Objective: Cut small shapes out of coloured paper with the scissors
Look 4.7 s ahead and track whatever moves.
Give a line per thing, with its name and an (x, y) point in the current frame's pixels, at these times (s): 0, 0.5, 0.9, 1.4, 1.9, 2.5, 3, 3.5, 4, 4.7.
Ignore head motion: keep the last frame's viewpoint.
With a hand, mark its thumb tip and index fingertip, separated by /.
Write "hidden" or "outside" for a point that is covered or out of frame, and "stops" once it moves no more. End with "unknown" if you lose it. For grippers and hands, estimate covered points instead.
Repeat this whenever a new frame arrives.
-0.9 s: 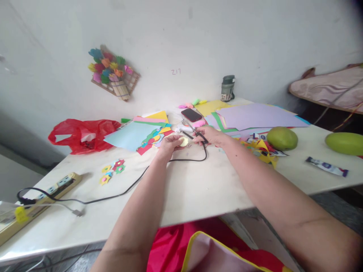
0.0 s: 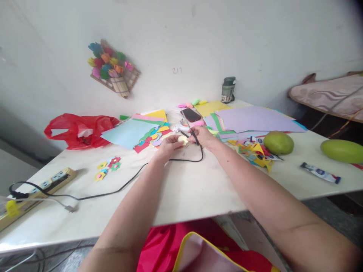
black-handled scissors: (191, 129) (192, 130) (191, 137) (191, 140) stops
left hand: (186, 143)/(183, 140) (184, 138)/(178, 139) (182, 137)/(176, 141) stops
right hand: (184, 141)/(189, 133) (184, 141)/(190, 135) (190, 144)/(196, 145) (189, 148)/(194, 147) (188, 149)/(193, 148) stops

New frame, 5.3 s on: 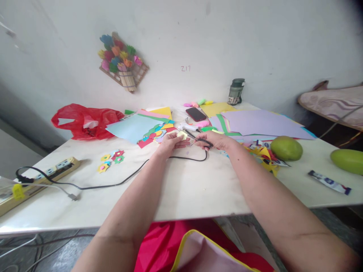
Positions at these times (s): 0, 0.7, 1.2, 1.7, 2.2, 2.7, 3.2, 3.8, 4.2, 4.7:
right hand: (191, 147)/(196, 145) (190, 146)/(195, 145) (190, 146)/(195, 145) (189, 146)/(195, 145) (190, 146)/(195, 145) (191, 147)/(194, 145) (190, 149)/(193, 143) (192, 149)/(191, 139) (191, 148)/(191, 139) (190, 147)/(192, 143)

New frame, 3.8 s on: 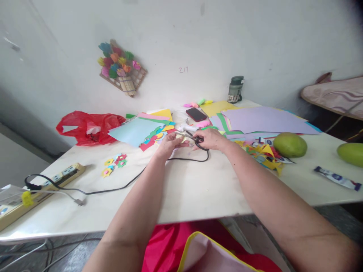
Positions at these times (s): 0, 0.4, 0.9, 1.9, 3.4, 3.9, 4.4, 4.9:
right hand: (193, 149)/(192, 140) (193, 149)/(192, 140) (191, 148)/(193, 144) (192, 148)/(193, 145) (189, 146)/(194, 145) stops

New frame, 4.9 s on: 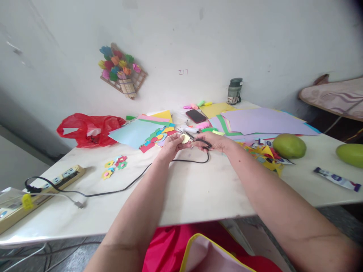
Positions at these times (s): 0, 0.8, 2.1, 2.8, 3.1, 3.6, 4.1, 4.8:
black-handled scissors: (194, 139) (197, 132) (199, 129) (197, 129) (198, 133) (198, 141) stops
left hand: (186, 136)/(182, 139) (190, 141)/(184, 141) (192, 140)/(187, 142) (193, 141)/(186, 141) (191, 139)/(185, 141) (189, 139)/(184, 141) stops
right hand: (189, 147)/(194, 147) (193, 143)/(199, 140) (193, 140)/(196, 133) (193, 141)/(194, 134) (194, 144)/(197, 140) (195, 150)/(200, 149) (195, 151)/(197, 149) (194, 151)/(196, 149)

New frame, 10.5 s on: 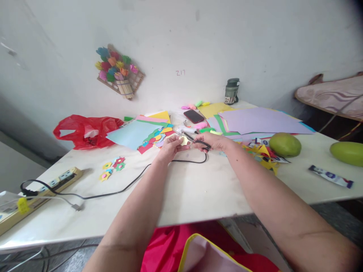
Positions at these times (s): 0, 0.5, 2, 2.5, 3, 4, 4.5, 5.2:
black-handled scissors: (193, 141) (194, 140) (195, 131) (195, 133) (194, 139) (192, 139) (192, 139) (195, 136)
small pale yellow paper piece: (184, 141) (185, 140) (186, 138) (182, 135) (179, 135) stops
right hand: (189, 149)/(195, 147) (190, 148)/(197, 147) (188, 143)/(191, 135) (189, 142)/(194, 141) (188, 147)/(196, 148) (186, 148)/(193, 146) (186, 147)/(194, 146) (191, 145)/(196, 140)

